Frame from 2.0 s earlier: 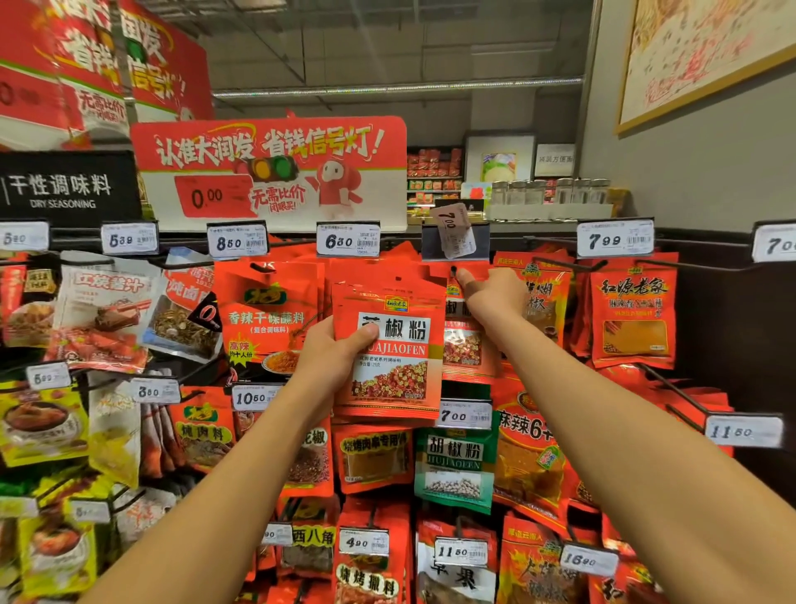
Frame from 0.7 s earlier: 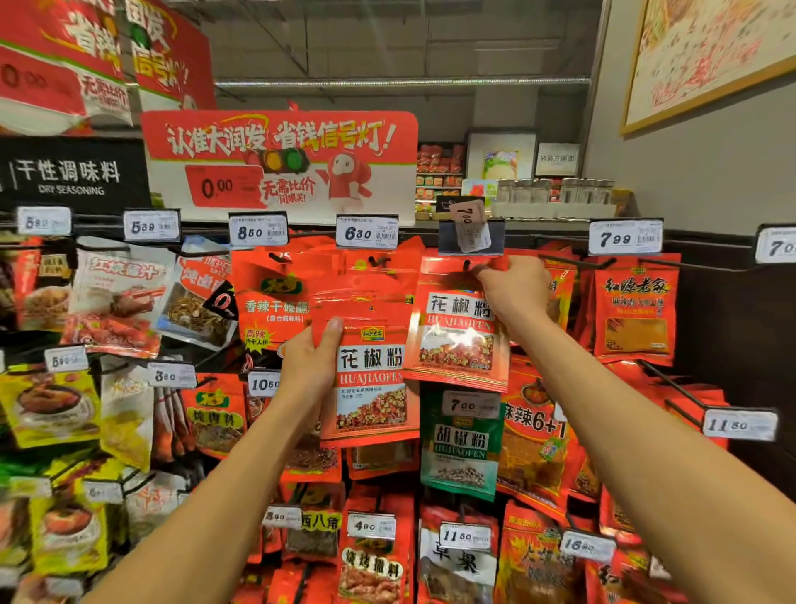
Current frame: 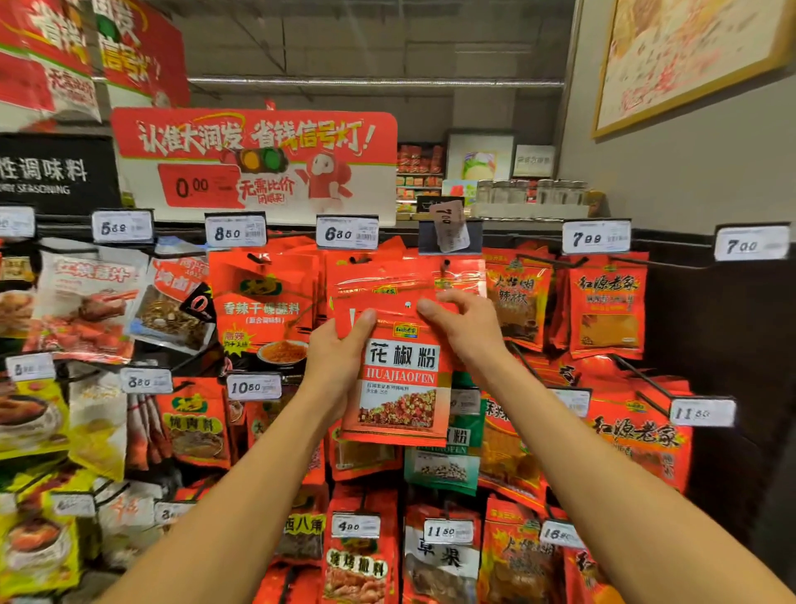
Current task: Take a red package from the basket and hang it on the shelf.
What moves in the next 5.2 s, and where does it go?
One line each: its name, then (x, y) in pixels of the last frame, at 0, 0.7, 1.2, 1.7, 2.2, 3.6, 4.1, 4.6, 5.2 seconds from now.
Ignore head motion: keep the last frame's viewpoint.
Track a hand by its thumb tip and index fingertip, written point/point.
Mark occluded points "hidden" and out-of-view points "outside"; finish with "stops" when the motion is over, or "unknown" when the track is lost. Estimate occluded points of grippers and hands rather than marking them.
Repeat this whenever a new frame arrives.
red Huajiaofen pepper packet: (399, 371) (439, 323) (443, 316) hidden hidden hidden hidden hidden hidden
red Huajiaofen pepper packet: (354, 299) (342, 348) (365, 337) (445, 325) (447, 323) (445, 318) (451, 346) stops
left hand: (372, 312)/(375, 319) (316, 314)/(324, 330) (341, 303)/(347, 318) (420, 267)/(422, 280) (418, 263)/(409, 285) (429, 338)/(411, 322) (362, 529)/(379, 534) outside outside
right hand: (416, 300)/(422, 306) (458, 262)/(465, 269) (468, 261)/(481, 260) (466, 267)/(467, 282) (467, 260)/(472, 290) (461, 314)/(481, 316) (485, 538)/(483, 551) outside outside

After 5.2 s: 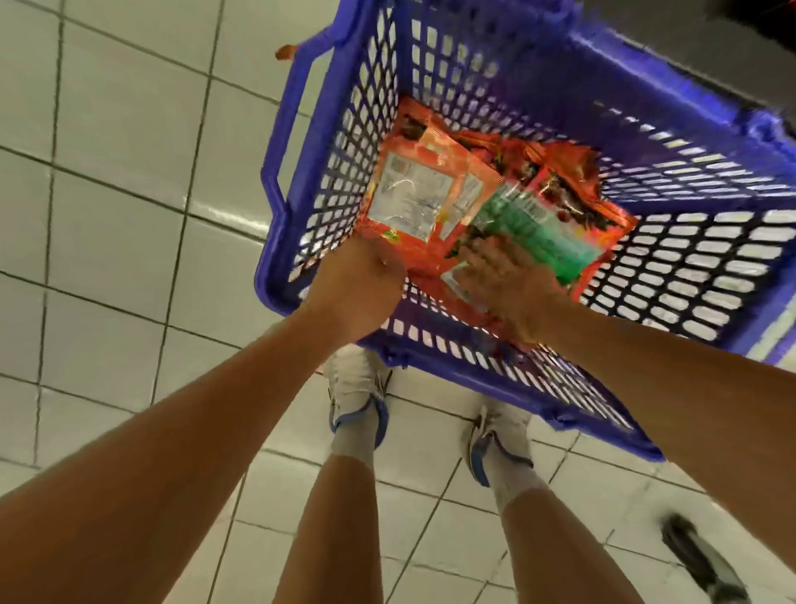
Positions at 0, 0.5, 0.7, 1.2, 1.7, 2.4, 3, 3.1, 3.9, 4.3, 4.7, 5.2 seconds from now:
red Huajiaofen pepper packet: (466, 289) (470, 256) (433, 214) (367, 226) (438, 253) hidden hidden hidden hidden hidden hidden hidden
red Huajiaofen pepper packet: (410, 199) (410, 199) (410, 199) (430, 199) (555, 229) hidden hidden hidden hidden hidden hidden hidden
left hand: (393, 264)/(401, 283) (384, 267)/(403, 253) (426, 257)/(419, 228) (378, 246)/(375, 228) (428, 198)/(441, 199) unknown
right hand: (492, 307)/(458, 262) (515, 272)/(498, 268) (473, 253)/(445, 238) (447, 235)/(417, 200) (636, 218)/(625, 181) unknown

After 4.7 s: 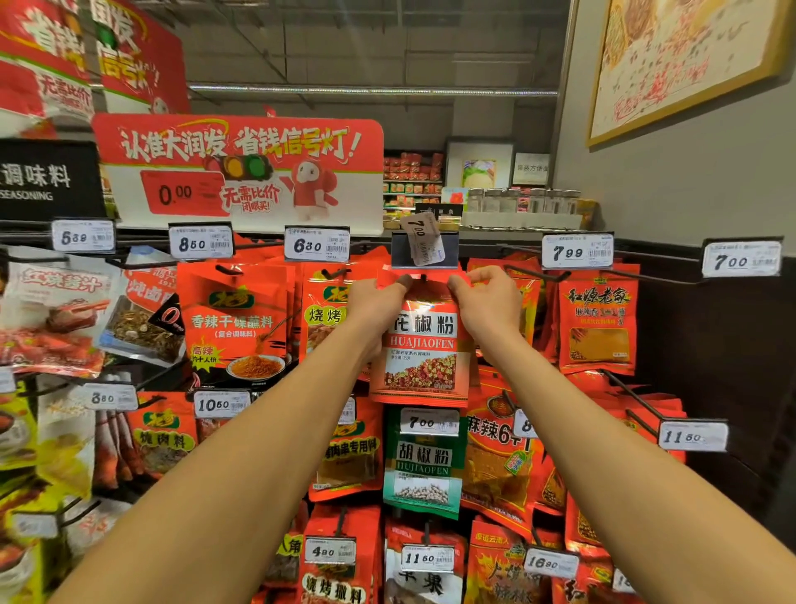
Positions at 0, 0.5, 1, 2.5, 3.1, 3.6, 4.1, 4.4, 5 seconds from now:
left hand: (409, 277)/(406, 288) (402, 326)/(392, 330) (388, 360)/(374, 349) outside outside outside outside outside outside
right hand: (452, 272)/(465, 281) (441, 311)/(461, 329) (469, 328)/(474, 349) outside outside outside outside outside outside

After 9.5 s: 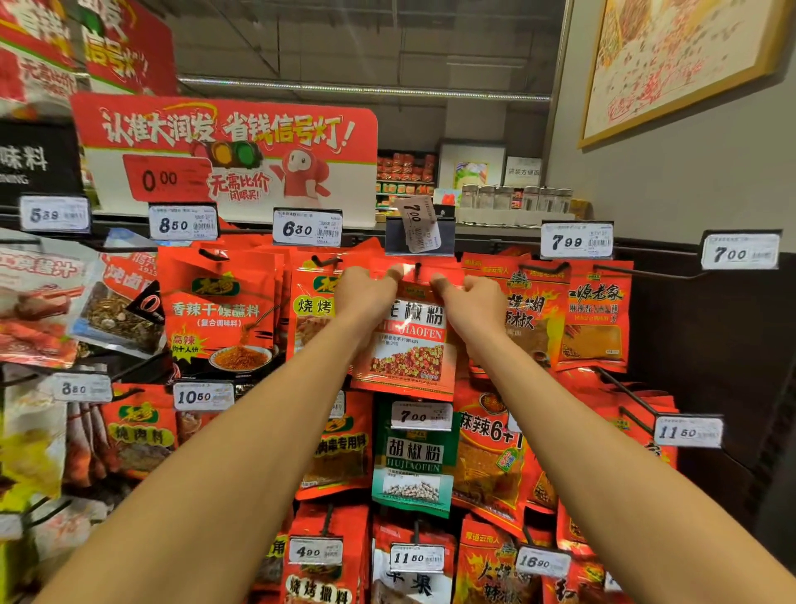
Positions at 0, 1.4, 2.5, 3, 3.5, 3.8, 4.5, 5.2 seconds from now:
red Huajiaofen pepper packet: (410, 326) (417, 319) (438, 313) stops
left hand: (399, 264)/(389, 287) (418, 360)/(370, 299) (336, 587)/(348, 597) outside outside outside outside outside
right hand: (435, 271)/(444, 299) (412, 337)/(448, 305) outside outside outside outside outside outside

